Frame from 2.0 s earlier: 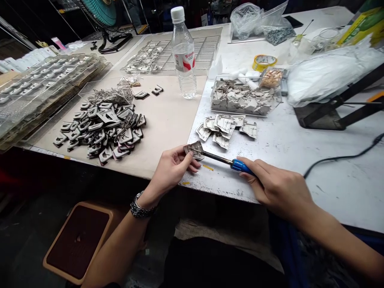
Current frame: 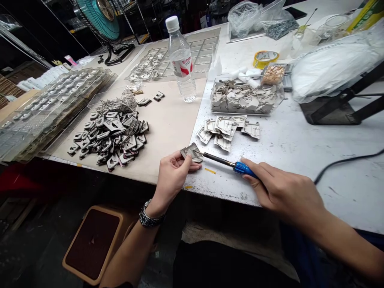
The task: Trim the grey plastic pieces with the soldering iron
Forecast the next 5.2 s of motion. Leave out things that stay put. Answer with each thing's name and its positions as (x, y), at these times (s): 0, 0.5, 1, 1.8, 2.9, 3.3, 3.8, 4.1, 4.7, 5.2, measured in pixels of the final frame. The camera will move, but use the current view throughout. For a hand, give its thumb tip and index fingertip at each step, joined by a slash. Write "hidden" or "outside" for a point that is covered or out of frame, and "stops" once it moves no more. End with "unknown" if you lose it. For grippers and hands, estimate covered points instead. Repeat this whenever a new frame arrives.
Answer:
blue-handled soldering iron: (239, 167) (240, 170) (239, 170) (240, 170) (257, 131) (316, 80) (301, 89) (292, 96) (307, 88) (296, 95)
grey plastic piece: (192, 153) (192, 151) (191, 151) (190, 150) (194, 148) (215, 119) hidden hidden hidden hidden
left hand: (197, 152)/(196, 156) (196, 151)/(197, 153) (196, 151)/(197, 153) (193, 151)/(195, 156) (198, 146)/(198, 148) (227, 113)/(220, 109) (127, 138)/(124, 136) (124, 139)/(129, 140) (197, 125)/(215, 108) (245, 138)/(263, 134)
right hand: (250, 175)/(243, 160) (250, 178)/(243, 162) (250, 177)/(243, 161) (251, 179)/(244, 162) (263, 141)/(255, 146) (311, 96)/(295, 99) (300, 100)/(282, 103) (291, 105)/(276, 108) (291, 104)/(290, 117) (278, 119)/(276, 119)

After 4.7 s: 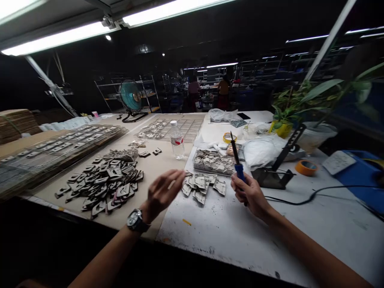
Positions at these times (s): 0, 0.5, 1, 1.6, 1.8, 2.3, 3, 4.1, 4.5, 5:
blue-handled soldering iron: (239, 168) (234, 171) (224, 176) (226, 177) (229, 175) (237, 168) (226, 144) (242, 158) (231, 166) (230, 167)
grey plastic piece: hidden (222, 187) (223, 202) (220, 195) (220, 195) (219, 191) (219, 194) (204, 180) stops
left hand: (179, 182)/(189, 175) (212, 194)/(219, 193) (211, 199)/(226, 196) (210, 195)/(221, 190) (212, 194)/(221, 189) (211, 194)/(219, 186) (212, 193)/(219, 190) (212, 178)/(211, 188) (212, 176)/(211, 181) (212, 177)/(212, 184)
right hand: (232, 176)/(236, 183) (226, 184)/(229, 183) (221, 188)/(220, 188) (223, 186)/(224, 191) (223, 187)/(226, 190) (229, 177)/(232, 182) (225, 157)/(226, 155) (223, 168)/(241, 170) (218, 180)/(233, 182) (215, 180)/(231, 184)

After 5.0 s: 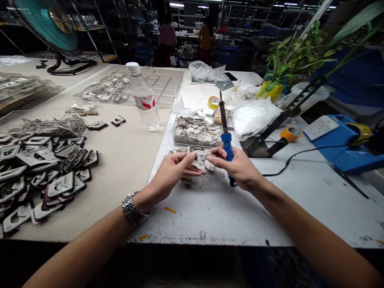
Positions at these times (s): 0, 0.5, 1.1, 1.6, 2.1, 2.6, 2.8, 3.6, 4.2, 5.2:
blue-handled soldering iron: (226, 138) (221, 142) (221, 144) (216, 148) (217, 147) (210, 150) (210, 151) (211, 149) (215, 148) (192, 197)
grey plastic piece: (189, 158) (195, 161) (201, 164) (204, 165) (203, 164) (202, 164) (202, 164) (203, 162) (202, 162) (143, 189)
left hand: (201, 153)/(200, 162) (206, 157)/(207, 166) (204, 156)/(213, 163) (203, 156)/(214, 159) (205, 157)/(212, 166) (207, 162)/(202, 170) (208, 161)/(204, 169) (210, 162)/(206, 172) (208, 162)/(200, 171) (145, 188)/(147, 196)
right hand: (206, 158)/(225, 159) (206, 157)/(206, 153) (205, 161)/(206, 156) (203, 161)/(202, 156) (203, 160)/(203, 156) (203, 159)/(205, 156) (202, 159)/(203, 156) (202, 161)/(204, 156) (201, 161)/(211, 155) (200, 207)/(194, 191)

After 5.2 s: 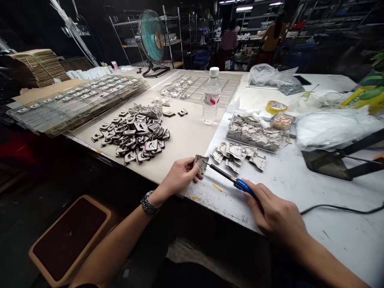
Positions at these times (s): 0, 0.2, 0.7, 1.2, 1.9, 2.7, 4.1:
left hand: (204, 163)/(201, 171) (204, 165)/(202, 173) (204, 166)/(203, 175) (203, 161)/(201, 166) (200, 160)/(196, 157) (206, 163)/(203, 164) (202, 163)/(201, 163)

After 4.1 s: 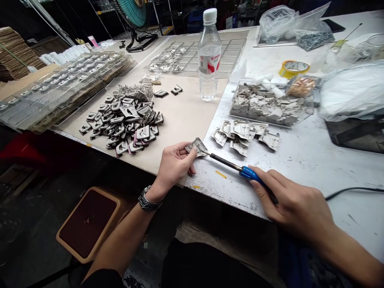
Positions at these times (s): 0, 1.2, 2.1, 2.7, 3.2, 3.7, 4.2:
blue-handled soldering iron: (245, 172) (245, 173) (245, 173) (245, 174) (250, 170) (310, 131) (329, 124)
grey plastic piece: (197, 148) (196, 148) (197, 149) (197, 149) (193, 146) (208, 149) (234, 126)
left hand: (201, 148)/(201, 148) (200, 148)/(199, 149) (200, 150)/(199, 148) (201, 150)/(200, 149) (197, 147)/(197, 145) (211, 141)/(214, 141) (234, 112)/(225, 101)
right hand: (255, 182)/(251, 166) (255, 183)/(249, 166) (254, 184)/(249, 167) (254, 183)/(249, 166) (259, 180)/(251, 169) (321, 141)/(292, 141) (340, 131)/(308, 133)

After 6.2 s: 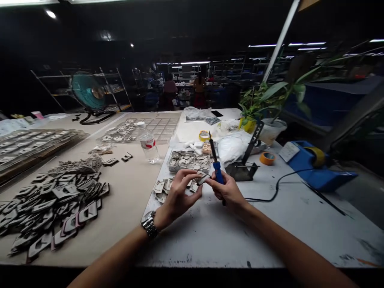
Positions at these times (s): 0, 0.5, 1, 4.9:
blue-handled soldering iron: (217, 166) (213, 170) (212, 169) (211, 155)
grey plastic piece: (202, 178) (202, 182) (201, 187) (177, 167)
right hand: (208, 179)/(216, 180) (203, 188)/(209, 179) (208, 190)/(211, 182) (199, 167)/(206, 163)

